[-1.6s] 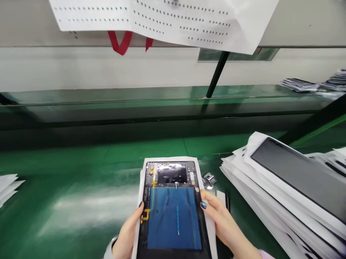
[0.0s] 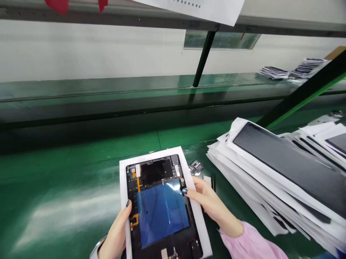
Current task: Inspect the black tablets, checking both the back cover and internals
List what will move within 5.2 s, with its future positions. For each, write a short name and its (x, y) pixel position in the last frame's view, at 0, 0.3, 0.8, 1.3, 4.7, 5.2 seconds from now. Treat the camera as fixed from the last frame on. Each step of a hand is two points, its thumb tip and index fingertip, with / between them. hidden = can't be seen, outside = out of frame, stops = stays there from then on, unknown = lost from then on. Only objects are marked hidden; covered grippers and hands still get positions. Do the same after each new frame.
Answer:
black tablet: (161, 210) (161, 207) (156, 208) (156, 205) (176, 230) (176, 230)
black tablet: (292, 164) (292, 164) (292, 164) (292, 164) hidden (281, 189)
white foam sheet: (196, 205) (195, 210) (190, 216) (188, 205) (124, 171) (124, 171)
white foam sheet: (237, 126) (237, 126) (237, 126) (237, 126) hidden (224, 192)
left hand: (130, 202)/(137, 202) (130, 190)/(137, 191) (133, 187)/(126, 174) (132, 189)/(127, 172) (173, 195)/(178, 186) (202, 230)/(214, 237)
right hand: (182, 189)/(177, 179) (177, 190)/(172, 184) (176, 187)/(171, 181) (195, 171)/(191, 160) unknown

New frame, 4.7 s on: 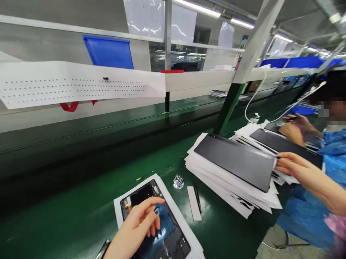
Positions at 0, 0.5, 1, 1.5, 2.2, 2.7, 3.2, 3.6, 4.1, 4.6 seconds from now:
black tablet: hidden (228, 177) (154, 207) (149, 231) (151, 237) (150, 239) (153, 235) (163, 214) (159, 217) (153, 234)
white foam sheet: hidden (201, 195) (133, 257) outside (113, 255) (105, 256) (120, 251) (139, 231) (133, 235) outside
left hand: (157, 208)/(163, 202) (180, 225)/(195, 233) (101, 217)/(136, 205) (118, 237)/(120, 231) (104, 225)/(106, 220) (96, 226)/(107, 215) (98, 235)/(121, 213) (139, 258)/(149, 230) outside/(145, 239) (124, 227)/(131, 216)

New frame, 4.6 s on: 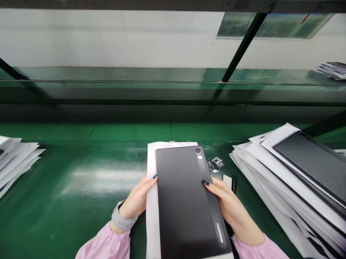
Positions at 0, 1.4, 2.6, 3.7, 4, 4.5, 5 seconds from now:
black tablet: (188, 201) (184, 198) (181, 191) (181, 197) (179, 214) (167, 187) (167, 181)
white foam sheet: (152, 201) (148, 175) (151, 194) (179, 183) (180, 198) (123, 167) (136, 183)
right hand: (204, 182)/(196, 179) (212, 212)/(207, 210) (197, 196)/(189, 177) (204, 198)/(201, 183) (210, 202)/(203, 189) (199, 216)/(188, 184) (204, 188)/(203, 193)

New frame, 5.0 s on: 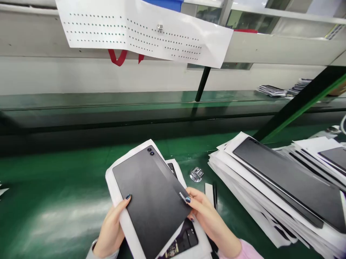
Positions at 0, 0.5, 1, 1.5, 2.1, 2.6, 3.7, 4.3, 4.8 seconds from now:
black tablet: (151, 198) (176, 170) (152, 199) (151, 199) (150, 200) (156, 204) (163, 213) (166, 216) (166, 218)
white foam sheet: (120, 205) (152, 212) (133, 225) (132, 225) (131, 228) (127, 233) (188, 191) (192, 194) (193, 191)
left hand: (131, 196)/(129, 196) (139, 197)/(147, 190) (137, 198)/(142, 194) (137, 201)/(140, 198) (136, 200)/(142, 196) (134, 204)/(139, 201) (141, 208)/(143, 209) (139, 200)/(147, 202) (135, 202)/(146, 198)
right hand: (183, 197)/(185, 202) (198, 198)/(195, 179) (178, 224)/(163, 225) (178, 221)/(166, 225) (175, 231)/(163, 228) (188, 195)/(181, 182) (186, 197)/(178, 191) (186, 202)/(180, 201) (189, 205)/(183, 205)

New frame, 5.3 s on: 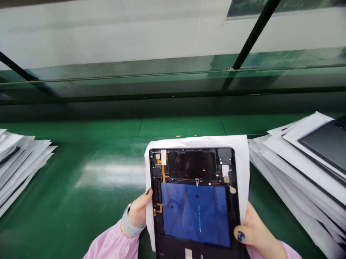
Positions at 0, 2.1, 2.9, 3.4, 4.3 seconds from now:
black tablet: (196, 209) (194, 207) (183, 198) (181, 196) (187, 189)
white foam sheet: (243, 183) (243, 203) (227, 199) (224, 195) (228, 217)
right hand: (235, 228)/(209, 195) (218, 194)/(203, 190) (205, 193)/(203, 173) (209, 189)/(204, 172) (211, 181)/(207, 169)

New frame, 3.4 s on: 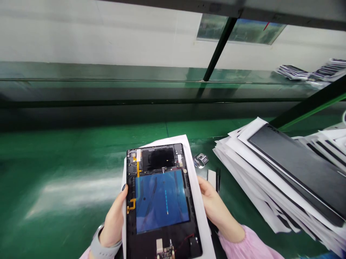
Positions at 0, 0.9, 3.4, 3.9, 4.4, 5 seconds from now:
black tablet: (161, 203) (167, 195) hidden (200, 237) hidden hidden
black tablet: (300, 165) (300, 165) (158, 189) (143, 188) (156, 202) (167, 201)
white foam sheet: (197, 194) (202, 215) hidden hidden hidden hidden
white foam sheet: (250, 130) (250, 130) (215, 171) (193, 192) (192, 204) (198, 199)
left hand: (130, 191)/(140, 179) (138, 177)/(134, 163) unknown
right hand: (183, 191)/(180, 175) (187, 183)/(184, 172) (223, 255)/(192, 190) (200, 181)/(190, 171) (184, 194)/(180, 198) (189, 177)/(179, 180)

